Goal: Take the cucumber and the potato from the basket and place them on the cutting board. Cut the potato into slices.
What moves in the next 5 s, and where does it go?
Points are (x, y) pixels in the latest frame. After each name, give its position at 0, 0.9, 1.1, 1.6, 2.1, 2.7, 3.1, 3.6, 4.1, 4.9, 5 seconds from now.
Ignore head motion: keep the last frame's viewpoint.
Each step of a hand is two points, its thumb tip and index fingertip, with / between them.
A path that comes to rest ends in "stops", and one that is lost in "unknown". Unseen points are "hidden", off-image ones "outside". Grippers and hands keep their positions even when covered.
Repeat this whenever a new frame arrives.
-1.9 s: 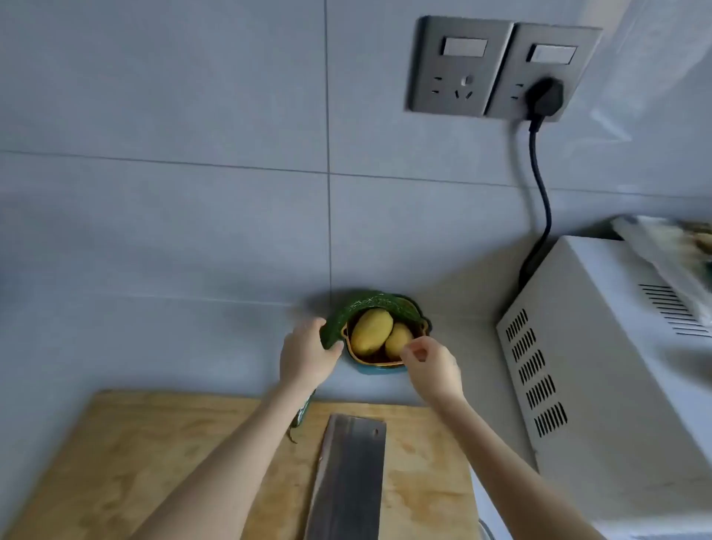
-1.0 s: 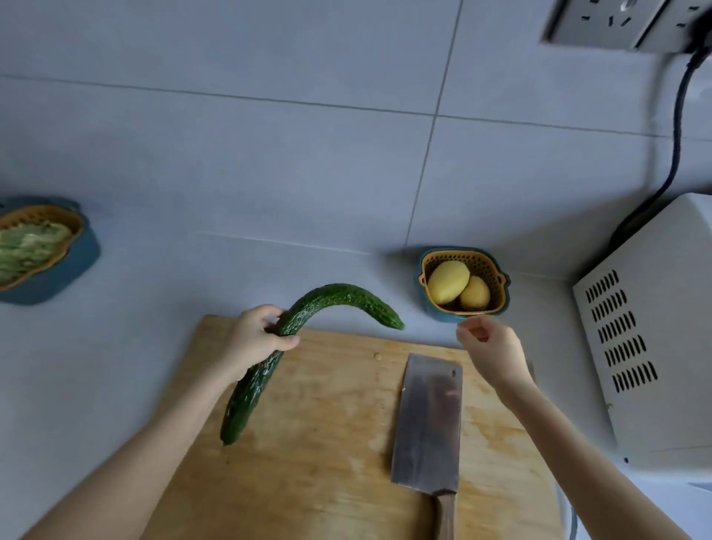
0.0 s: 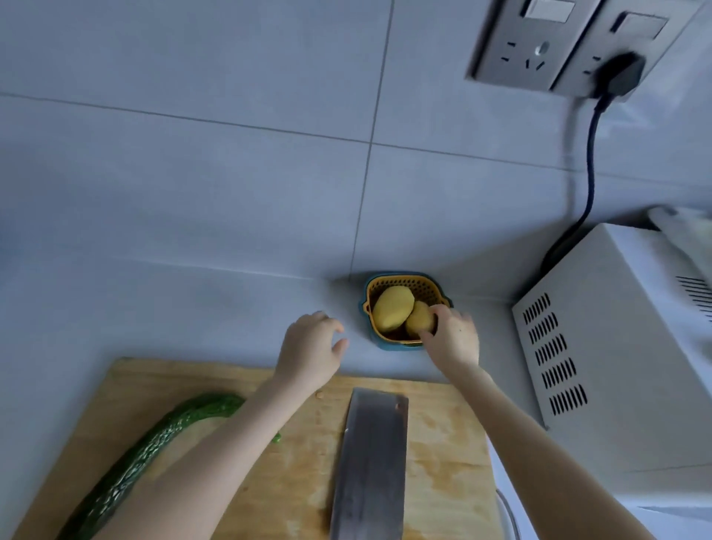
long curved green cucumber: (158, 438) (158, 438) (158, 438) (158, 438) (158, 438) (158, 438) (158, 438) (176, 411) (191, 374) (133, 400) (133, 400)
large peeled potato: (393, 308) (404, 305) (402, 303) (357, 311) (330, 341) (267, 497) (203, 508) (184, 523) stops
small peeled potato: (419, 320) (421, 316) (418, 319) (412, 325) (408, 334) (332, 481) (256, 501) (272, 493) (272, 493) (341, 524) (363, 520)
cleaver with wooden handle: (370, 471) (370, 471) (370, 471) (370, 471) (370, 471) (370, 471) (370, 471) (370, 471) (376, 468) (418, 479) (419, 480)
left hand: (345, 331)/(342, 319) (413, 324)/(411, 280) (416, 315)/(408, 273) (377, 319)/(361, 275) (350, 348)/(334, 299) (288, 525)/(285, 436) outside/(222, 454) (163, 448)/(149, 413) (168, 407)/(167, 379) (358, 494)/(332, 499) (375, 488)/(353, 498)
right hand: (422, 325)/(431, 309) (415, 316)/(432, 301) (418, 326)/(425, 323) (416, 314)/(426, 303) (408, 346)/(409, 324) (314, 492)/(328, 446) (249, 525)/(263, 478) (375, 513)/(391, 482) outside/(405, 496) outside outside

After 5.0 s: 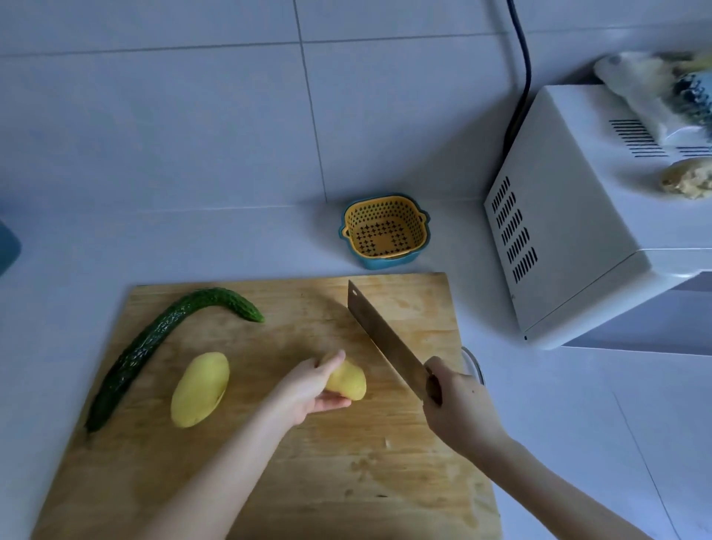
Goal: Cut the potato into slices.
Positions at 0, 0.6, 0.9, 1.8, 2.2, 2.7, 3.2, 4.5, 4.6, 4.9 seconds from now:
cleaver with wooden handle: (390, 345) (375, 343) (375, 345) (362, 362) (358, 359) (349, 349) (344, 352) (343, 350) (347, 356) (349, 358)
left hand: (348, 349)/(337, 366) (362, 364)/(341, 349) (359, 359)/(344, 354) (359, 361)/(342, 356) (357, 364)/(341, 358) (357, 360)/(342, 357) (357, 363)/(340, 356) (354, 360)/(339, 361) stops
right hand: (434, 388)/(428, 384) (420, 385)/(421, 399) (418, 388)/(425, 404) (411, 411)/(401, 400) (410, 400)/(399, 392) (398, 377)/(390, 376) (396, 411)/(387, 400) (396, 388)/(389, 393) (404, 396)/(397, 400) (415, 398)/(404, 401)

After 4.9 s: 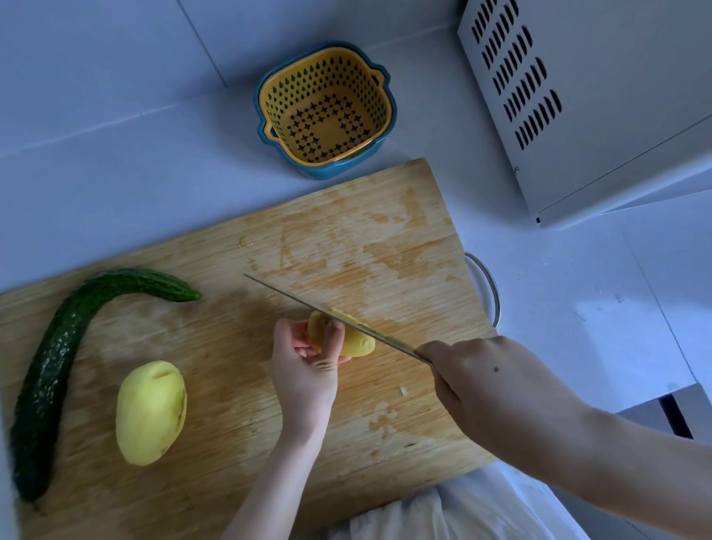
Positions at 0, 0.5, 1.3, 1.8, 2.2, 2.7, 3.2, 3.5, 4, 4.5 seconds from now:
cleaver with wooden handle: (332, 314) (313, 300) (323, 307) (305, 298) (308, 302) (311, 305) (301, 299) (303, 299) (297, 301) (306, 291)
right hand: (437, 361)/(420, 362) (395, 332)/(394, 340) (427, 370)/(443, 367) (383, 330)/(388, 339) (408, 366)/(418, 361) (406, 344)/(427, 366) (378, 331)/(376, 334) (375, 345)/(354, 316) (373, 377)/(336, 319) (361, 342)/(354, 337)

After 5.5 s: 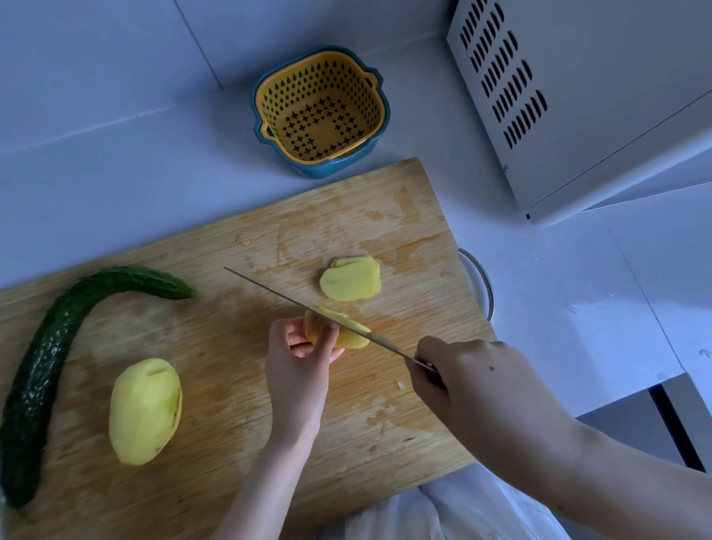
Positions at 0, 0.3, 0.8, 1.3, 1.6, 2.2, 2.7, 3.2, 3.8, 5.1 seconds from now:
cleaver with wooden handle: (317, 313) (312, 310) (301, 297) (292, 296) (289, 294) (302, 274) (309, 305) (306, 307) (292, 301) (306, 297)
right hand: (410, 370)/(443, 386) (407, 367)/(436, 370) (377, 325)/(397, 344) (367, 337)/(359, 321) (378, 363)/(339, 322) (373, 317)/(413, 350) (401, 352)/(442, 377) (394, 334)/(436, 367) (364, 325)/(376, 335) (386, 336)/(423, 364)

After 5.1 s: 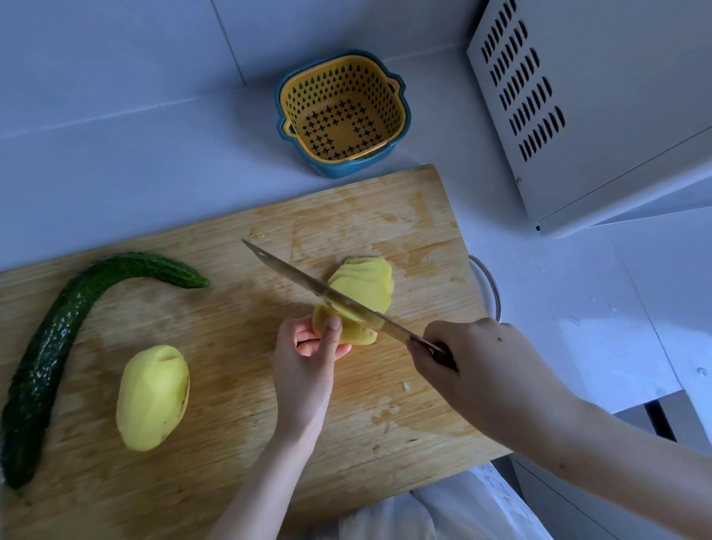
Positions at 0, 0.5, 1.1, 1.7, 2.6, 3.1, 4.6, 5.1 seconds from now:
cleaver with wooden handle: (326, 292) (332, 303) (328, 303) (306, 291) (300, 293) (314, 273) (304, 294) (301, 294)
right hand: (404, 334)/(437, 364) (410, 338)/(444, 371) (405, 341)/(438, 372) (373, 327)/(388, 335) (379, 349)/(349, 310) (376, 316)/(406, 349) (368, 327)/(381, 339) (374, 366)/(342, 316)

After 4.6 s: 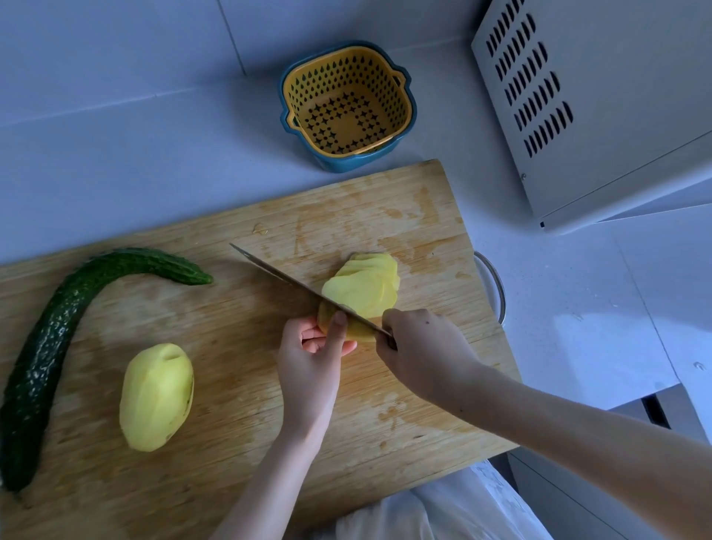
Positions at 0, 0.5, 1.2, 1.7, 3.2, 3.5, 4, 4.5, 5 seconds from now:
cleaver with wooden handle: (310, 291) (308, 291) (316, 287) (339, 300) (306, 289) (307, 285) (339, 299) (330, 297) (310, 287)
right hand: (376, 324)/(389, 335) (383, 363)/(350, 312) (380, 323)/(400, 354) (418, 345)/(443, 380) (359, 337)/(359, 308) (364, 324)/(376, 354) (418, 345)/(442, 377) (409, 339)/(432, 372) (375, 325)/(390, 348)

